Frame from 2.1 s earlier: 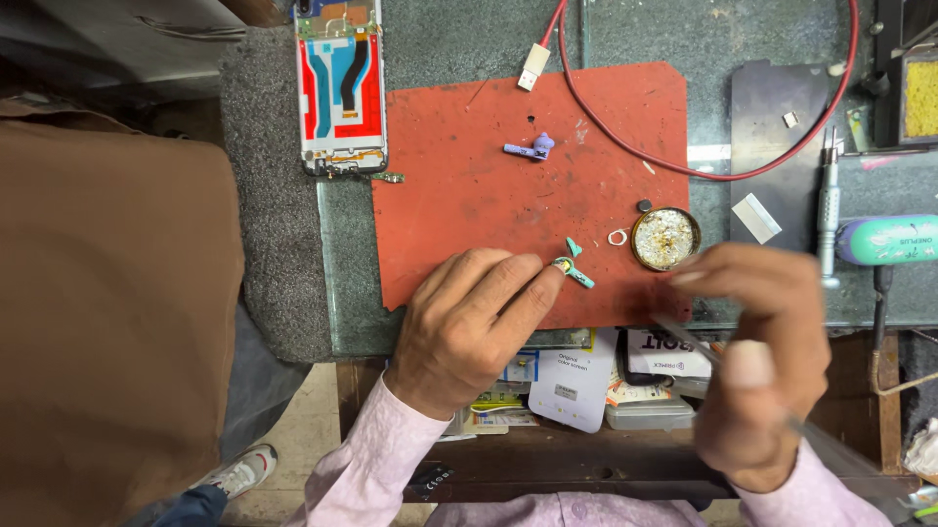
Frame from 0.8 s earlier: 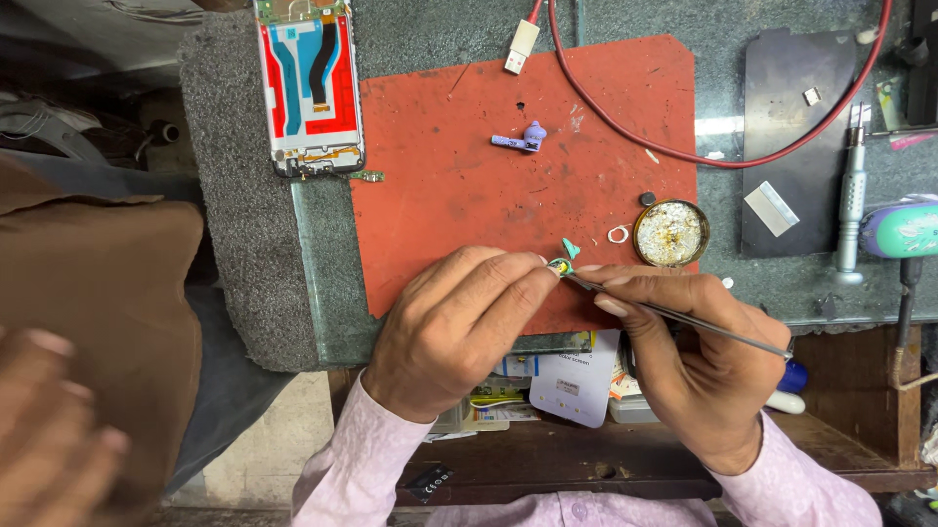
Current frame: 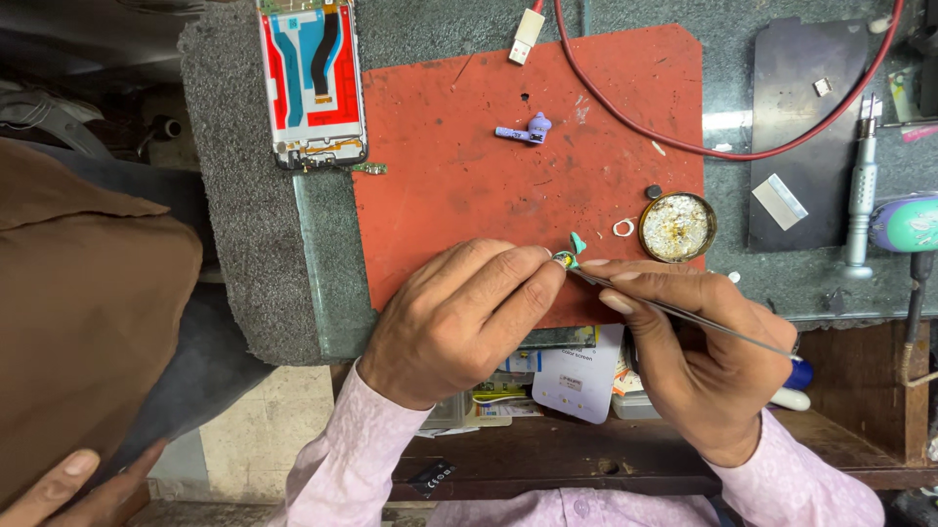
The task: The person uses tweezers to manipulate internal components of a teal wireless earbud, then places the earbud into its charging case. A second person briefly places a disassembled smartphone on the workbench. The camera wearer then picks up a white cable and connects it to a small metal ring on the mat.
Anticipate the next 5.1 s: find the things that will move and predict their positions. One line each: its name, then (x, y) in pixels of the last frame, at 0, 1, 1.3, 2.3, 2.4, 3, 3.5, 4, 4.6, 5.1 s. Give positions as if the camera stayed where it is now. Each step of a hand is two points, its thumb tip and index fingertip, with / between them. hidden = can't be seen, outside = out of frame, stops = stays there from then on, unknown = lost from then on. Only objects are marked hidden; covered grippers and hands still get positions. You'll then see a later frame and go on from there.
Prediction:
metal tweezers: (683, 315) (664, 313) (662, 320) (689, 324) (690, 323) (705, 316) (715, 319) (694, 369) (686, 345) (675, 343)
teal wireless earbud: (569, 263) (555, 262) (550, 265) (581, 263) (583, 263) (595, 256) (599, 263) (577, 319) (569, 289) (548, 274)
left hand: (534, 293)/(546, 263) (521, 283)/(530, 261) (520, 291)/(530, 262) (549, 290)/(562, 264) (551, 282)/(561, 258) (564, 282)/(575, 258) (568, 283)/(580, 261) (548, 336)/(552, 317) (557, 301)/(544, 274) (545, 283)/(524, 264)
right hand: (620, 283)/(632, 279) (596, 281)/(616, 276) (600, 284)/(616, 279) (623, 287)/(644, 285) (622, 286)/(645, 286) (634, 282)/(660, 279) (640, 285)/(667, 279) (626, 337)/(652, 334) (617, 308)/(643, 303) (609, 301)/(641, 298)

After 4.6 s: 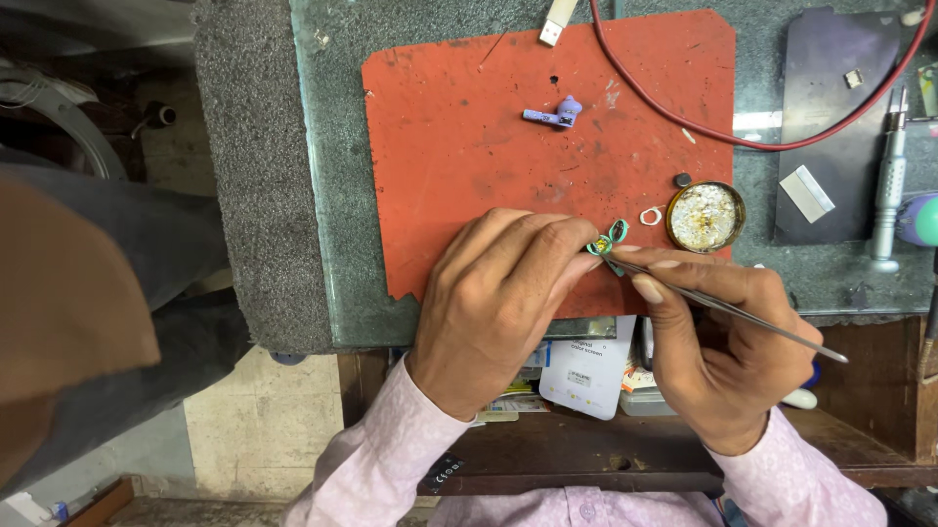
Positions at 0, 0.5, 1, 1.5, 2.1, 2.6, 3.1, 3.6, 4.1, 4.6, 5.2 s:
metal tweezers: (724, 307) (714, 304) (712, 317) (700, 319) (737, 266) (732, 286) (748, 295) (785, 287) (773, 292) (813, 297) (791, 368)
teal wireless earbud: (604, 247) (581, 233) (583, 254) (594, 252) (597, 251) (609, 252) (623, 245) (641, 254) (637, 255) (627, 281) (629, 302)
left hand: (589, 262)/(579, 231) (576, 244)/(559, 220) (565, 276)/(567, 250) (556, 289)/(574, 251) (561, 272)/(576, 245) (572, 272)/(588, 245) (586, 272)/(602, 239) (599, 276)/(619, 245) (595, 275)/(613, 247) (605, 304)/(594, 256) (619, 315)/(609, 287)
right hand: (649, 271)/(679, 265) (641, 264)/(677, 259) (643, 280)/(672, 273) (645, 266)/(662, 272) (660, 251)/(675, 243) (656, 263)/(675, 253) (667, 262)/(691, 260) (700, 267)/(725, 262) (685, 265)/(713, 256) (794, 326)/(832, 268) (699, 335)/(715, 319)

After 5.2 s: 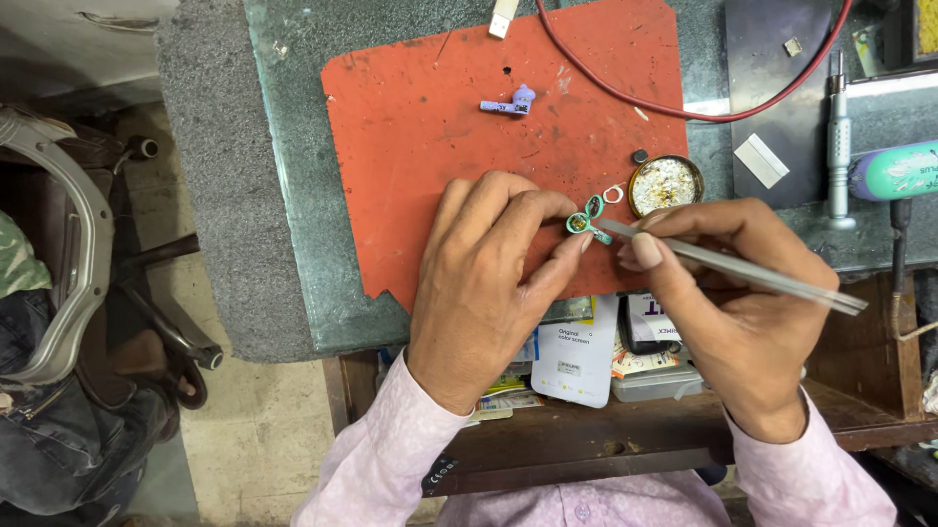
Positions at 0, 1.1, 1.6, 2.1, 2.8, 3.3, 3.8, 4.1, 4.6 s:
metal tweezers: (733, 265) (677, 266) (671, 263) (672, 270) outside outside outside outside outside
teal wireless earbud: (585, 225) (569, 209) (564, 205) (563, 210) (599, 254) (617, 268) (628, 253) (633, 249) (639, 251)
left hand: (578, 240)/(565, 213) (571, 223)/(558, 201) (567, 218)/(553, 200) (564, 222)/(552, 206) (591, 277)/(568, 242) (603, 286)/(603, 240) (604, 263)/(606, 234) (609, 258)/(612, 229) (615, 264)/(620, 234)
right hand: (651, 249)/(664, 234) (607, 233)/(621, 218) (603, 238)/(614, 221) (605, 250)/(613, 237) (927, 301)/(931, 280) (911, 350)/(907, 301) (870, 287)/(862, 266) (867, 280)/(858, 262) (869, 287)/(862, 269)

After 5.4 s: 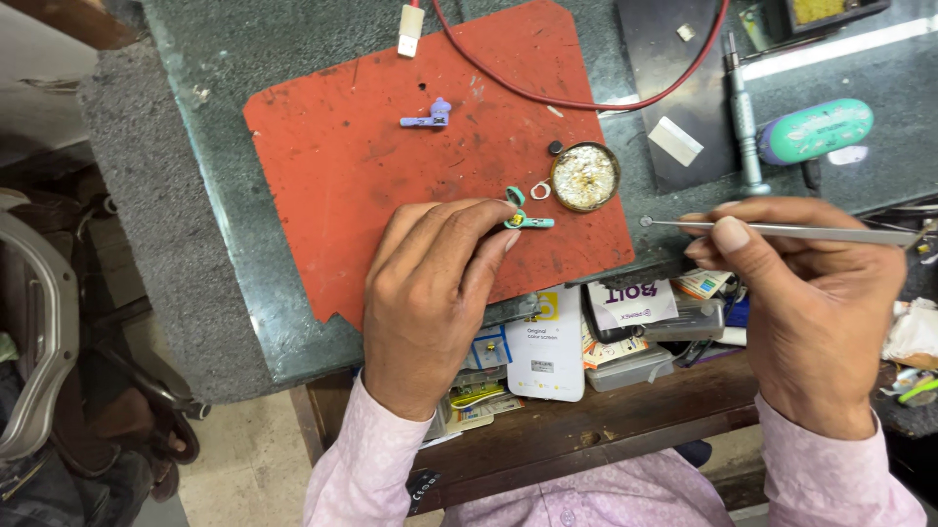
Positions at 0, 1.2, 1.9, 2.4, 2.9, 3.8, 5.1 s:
metal tweezers: (784, 231) (630, 192) (632, 187) (627, 188) (633, 204) (645, 208) (648, 248)
small silver button battery: (646, 221) hidden (520, 210) (515, 214) (517, 216) (525, 213) (539, 207)
left hand: (508, 234)/(500, 211) (496, 238)/(491, 203) (496, 234)/(490, 208) (495, 235)/(480, 203) (495, 232)/(478, 196) (490, 258)/(496, 220) (528, 230)/(501, 207)
right hand: (722, 225)/(724, 217) (570, 196)/(577, 189) (575, 193)/(583, 185) (571, 190)/(577, 185) (568, 212)/(582, 202) (576, 208)/(594, 210) (586, 232)/(609, 221)

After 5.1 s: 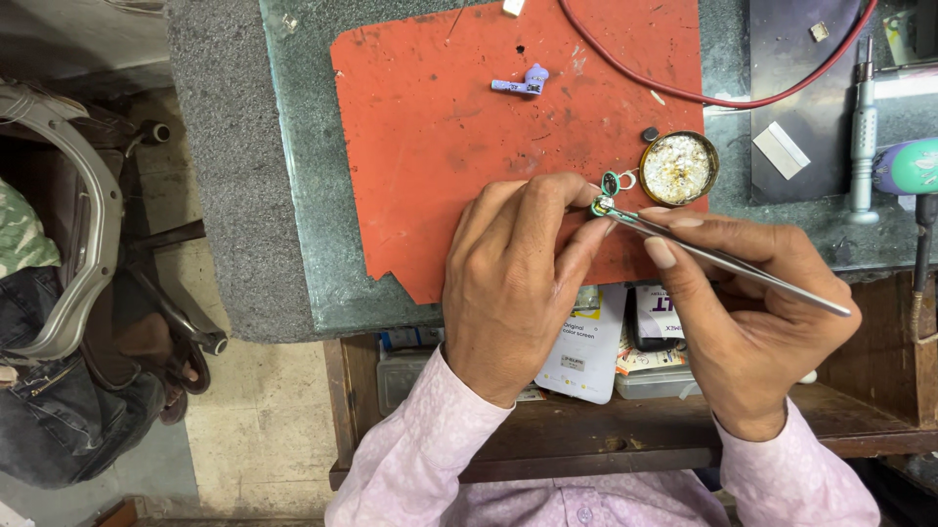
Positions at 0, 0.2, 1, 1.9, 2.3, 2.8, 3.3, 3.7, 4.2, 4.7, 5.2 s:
metal tweezers: (728, 262) (730, 261) (708, 273) (715, 273) (737, 273) (728, 273) (715, 274) (731, 277) (740, 281) (745, 278) (769, 276)
teal wireless earbud: (607, 209) (606, 207) (604, 205) (612, 209) (613, 214) (607, 213) (604, 213) (609, 216) (625, 220) (634, 221) (650, 222)
left hand: (601, 223)/(581, 195) (602, 217)/(579, 191) (599, 214)/(573, 195) (600, 216)/(583, 175) (602, 221)/(583, 167) (603, 222)/(583, 157) (602, 222)/(579, 150) (601, 229)/(589, 186) (606, 233)/(610, 188) (605, 235)/(614, 203) (619, 235)/(627, 205)
right hand: (663, 235)/(690, 227) (669, 234)/(696, 225) (658, 236)/(683, 239) (655, 239)/(679, 241) (678, 243)/(709, 242) (671, 242)/(700, 239) (658, 243)/(681, 245) (672, 244)/(707, 247) (682, 244)/(713, 245) (685, 242)/(717, 246) (709, 244)/(739, 243)

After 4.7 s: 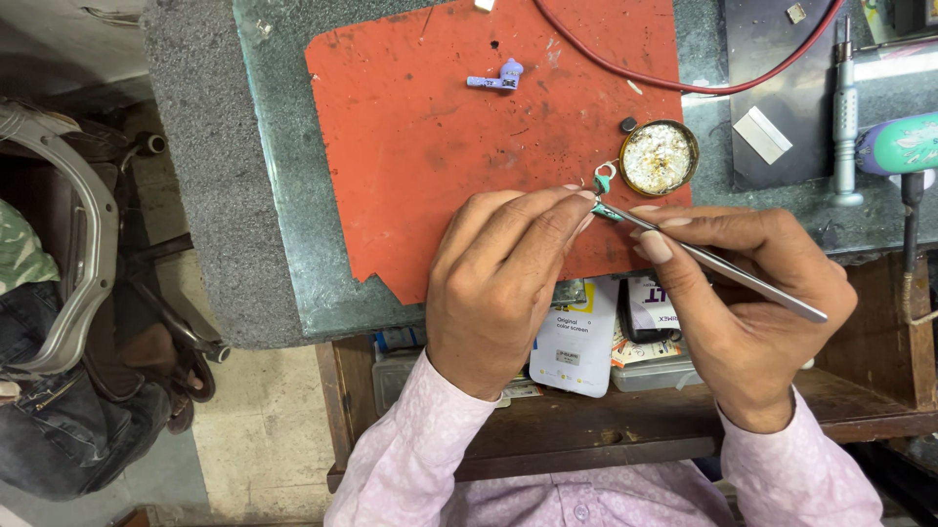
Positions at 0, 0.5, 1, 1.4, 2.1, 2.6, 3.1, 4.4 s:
metal tweezers: (711, 261) (735, 258) (729, 263) (734, 254) (735, 249) (751, 265) (745, 265) (764, 266)
teal wireless earbud: (602, 209) (618, 209) (614, 213) (615, 214) (615, 220) (624, 238) (622, 234) (634, 239)
left hand: (576, 224)/(581, 192) (590, 224)/(594, 194) (586, 230)/(592, 199) (587, 229)/(590, 202) (587, 234)/(590, 206) (593, 246)/(595, 222) (593, 244)/(593, 220) (580, 265)/(607, 232)
right hand: (653, 228)/(683, 231) (676, 229)/(705, 227) (671, 234)/(699, 232) (679, 227)/(699, 230) (676, 224)/(701, 234) (690, 241)/(720, 246) (688, 241)/(721, 245) (698, 244)/(724, 255)

